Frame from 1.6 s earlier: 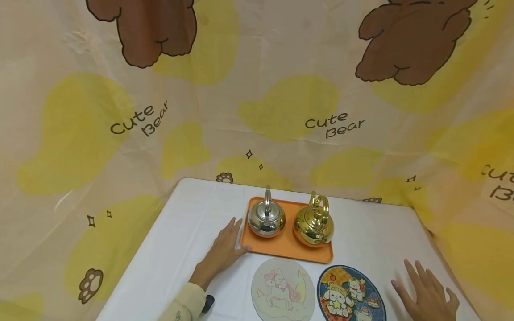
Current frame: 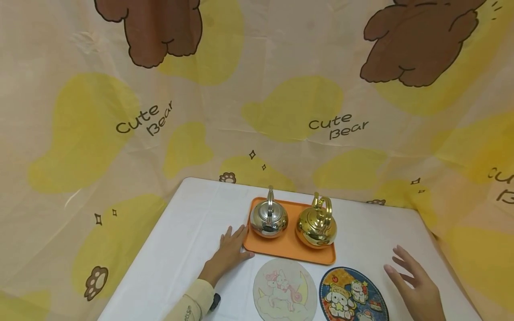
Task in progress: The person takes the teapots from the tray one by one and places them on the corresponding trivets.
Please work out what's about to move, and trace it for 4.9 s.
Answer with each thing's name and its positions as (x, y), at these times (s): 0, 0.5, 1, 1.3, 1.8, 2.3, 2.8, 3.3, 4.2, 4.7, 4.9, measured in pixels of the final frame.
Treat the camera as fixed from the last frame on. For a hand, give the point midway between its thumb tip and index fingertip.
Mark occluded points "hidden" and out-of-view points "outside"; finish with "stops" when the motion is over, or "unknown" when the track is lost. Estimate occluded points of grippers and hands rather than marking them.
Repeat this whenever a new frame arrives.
right hand: (388, 255) (374, 254) (352, 250) (340, 248) (324, 246) (313, 244) (300, 242) (286, 238) (278, 226) (276, 223) (275, 222)

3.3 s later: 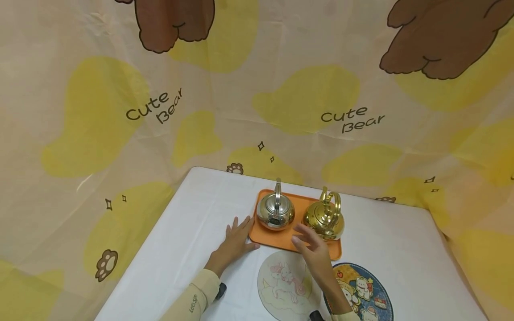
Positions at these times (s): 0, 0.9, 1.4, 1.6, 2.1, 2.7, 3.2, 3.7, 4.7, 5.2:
right hand: (292, 232) (285, 220) (283, 217) (282, 216) (280, 213) (276, 209) stops

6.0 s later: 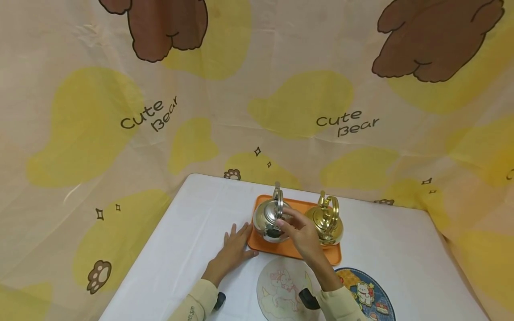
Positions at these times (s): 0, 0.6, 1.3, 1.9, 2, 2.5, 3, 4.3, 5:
silver teapot: (272, 220) (276, 223) (278, 236) (281, 246) (283, 247) (286, 254) (289, 261) (291, 280) (292, 285)
right hand: (275, 216) (280, 221) (284, 234) (288, 245) (289, 247) (292, 255) (296, 263) (295, 283) (295, 290)

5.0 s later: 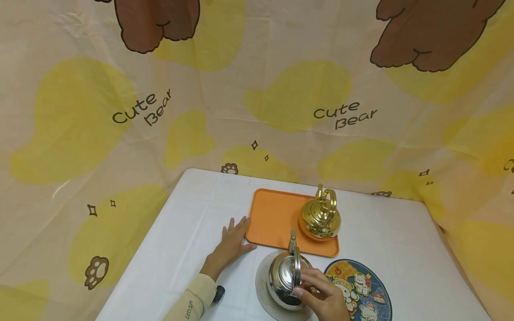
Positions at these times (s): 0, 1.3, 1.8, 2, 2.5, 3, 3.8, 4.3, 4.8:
right hand: (293, 284) (296, 285) (303, 273) (305, 268) (313, 256) (323, 242) (334, 224) (336, 218) (335, 214)

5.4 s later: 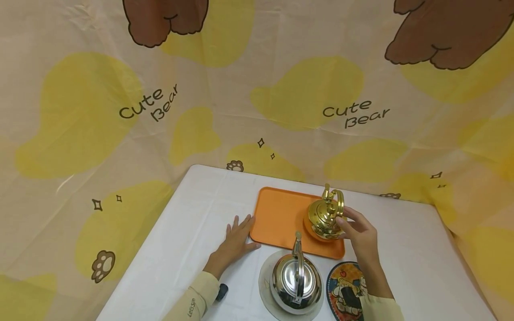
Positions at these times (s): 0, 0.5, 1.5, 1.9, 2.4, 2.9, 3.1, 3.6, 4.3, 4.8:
gold teapot: (327, 218) (326, 218) (327, 221) (327, 223) (330, 222) (335, 224) (337, 226) (341, 232) (350, 247) (358, 259)
right hand: (338, 213) (336, 212) (337, 213) (339, 214) (343, 214) (350, 219) (352, 222) (358, 230) (369, 246) (381, 260)

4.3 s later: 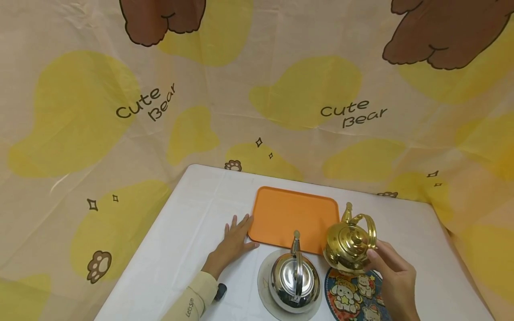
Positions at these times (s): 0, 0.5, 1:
gold teapot: (348, 246) (356, 258) (364, 267)
right hand: (367, 245) (378, 259) (386, 268)

